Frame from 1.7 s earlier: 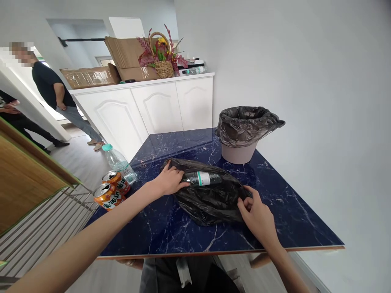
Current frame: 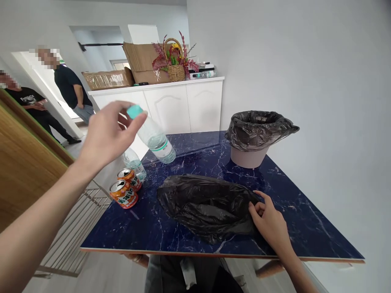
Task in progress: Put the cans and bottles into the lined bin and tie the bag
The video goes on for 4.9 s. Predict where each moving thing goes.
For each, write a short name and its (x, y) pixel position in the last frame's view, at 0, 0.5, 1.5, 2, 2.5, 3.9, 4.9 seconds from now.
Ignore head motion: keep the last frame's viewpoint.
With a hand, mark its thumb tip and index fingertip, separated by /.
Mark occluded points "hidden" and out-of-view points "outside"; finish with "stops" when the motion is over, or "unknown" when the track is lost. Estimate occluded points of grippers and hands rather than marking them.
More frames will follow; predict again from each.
loose black plastic bag: (208, 207) (209, 208) (212, 212) (213, 222) (214, 230) (202, 238) (199, 225)
clear bottle with teal cap: (155, 137) (143, 167) stops
left hand: (147, 117)/(140, 114) (143, 151)/(137, 152) (167, 192)/(171, 196) (179, 176)/(180, 183) (192, 178)/(188, 187) (186, 199)/(187, 184) (203, 166)/(206, 160)
right hand: (250, 203)/(254, 193) (250, 204)/(254, 193) (251, 215)/(244, 206) unknown

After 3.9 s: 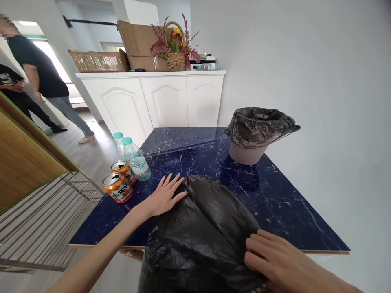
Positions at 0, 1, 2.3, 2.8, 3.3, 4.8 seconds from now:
loose black plastic bag: (202, 234) (198, 220) (197, 210) (218, 212) (230, 208) (199, 210)
left hand: (185, 194)/(185, 179) (204, 161)/(206, 155) (176, 182)/(173, 179) (161, 214)/(172, 202) (187, 208)/(197, 194) (147, 233)/(153, 222)
right hand: (266, 268)/(262, 281) (204, 197)/(201, 184) (178, 252)/(165, 236) (257, 198)/(251, 198) (200, 207)/(200, 182) (162, 236)/(170, 206)

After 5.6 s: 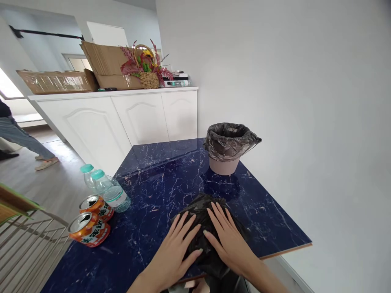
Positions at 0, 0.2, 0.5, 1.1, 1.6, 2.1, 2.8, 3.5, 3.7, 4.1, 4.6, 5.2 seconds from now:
loose black plastic bag: (206, 232) (209, 224) (207, 237) (220, 228) (212, 223) (206, 226) (243, 202) (245, 193) (243, 195) stops
bin with black liner: (227, 148) (227, 148) (227, 148) (227, 148) (227, 148) (227, 148) (227, 148) (227, 148) (227, 148) (227, 148) (224, 151) (183, 181)
left hand: (197, 250)/(203, 224) (188, 252)/(196, 225) (187, 257)/(191, 249) (206, 228)/(215, 210) (202, 225)/(207, 205) (174, 238)/(176, 215) (175, 237)/(175, 217) (175, 238)/(176, 217) (175, 238)/(176, 217) (158, 252)/(162, 228) (155, 254)/(159, 229) (150, 248)/(156, 232)
right hand: (206, 237)/(205, 209) (213, 273)/(199, 240) (227, 255)/(215, 247) (205, 234)/(202, 213) (205, 230)/(202, 210) (210, 263)/(207, 241) (261, 206)/(266, 201) (227, 201)/(228, 188) (217, 216)/(218, 197) (222, 188)/(219, 171) (221, 142)/(223, 144) (194, 187)/(192, 187)

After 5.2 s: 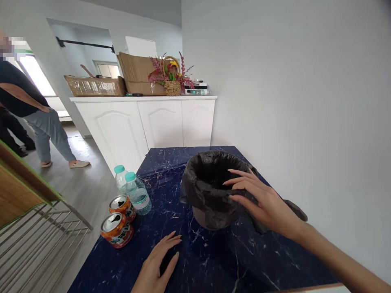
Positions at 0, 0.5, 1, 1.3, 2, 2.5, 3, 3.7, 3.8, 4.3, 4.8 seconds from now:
clear bottle with teal cap: (139, 195) (139, 195) (139, 195) (139, 195) (147, 176) (202, 169) (201, 194) stops
clear bottle with teal cap: (122, 181) (122, 181) (122, 181) (122, 181) (122, 181) (122, 181) (122, 181) (132, 170) (139, 147) (218, 181) (214, 199)
left hand: (177, 255)/(181, 238) (176, 251)/(181, 237) (157, 235)/(163, 227) (135, 181)/(129, 171) (147, 169)/(135, 154) (203, 160)/(192, 147) (168, 157)/(165, 152) (129, 160)/(123, 152) (129, 144)/(116, 127) (228, 183)/(228, 169) (141, 172)/(139, 166)
right hand: (233, 198)/(230, 197) (235, 214)/(248, 182) (251, 242)/(244, 246) (249, 242)/(243, 247) stops

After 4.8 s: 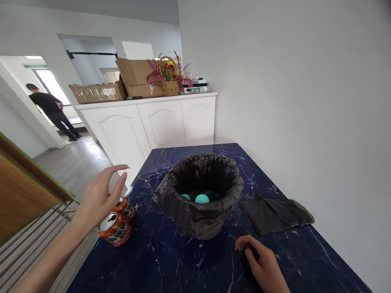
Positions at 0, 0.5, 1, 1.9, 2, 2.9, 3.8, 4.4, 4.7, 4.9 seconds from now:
orange soda can: (125, 209) (124, 210) (148, 199) (194, 178) stops
orange soda can: (115, 230) (115, 230) (115, 230) (117, 226) (114, 207) (210, 187) stops
left hand: (129, 176)/(130, 169) (131, 204)/(123, 195) unknown

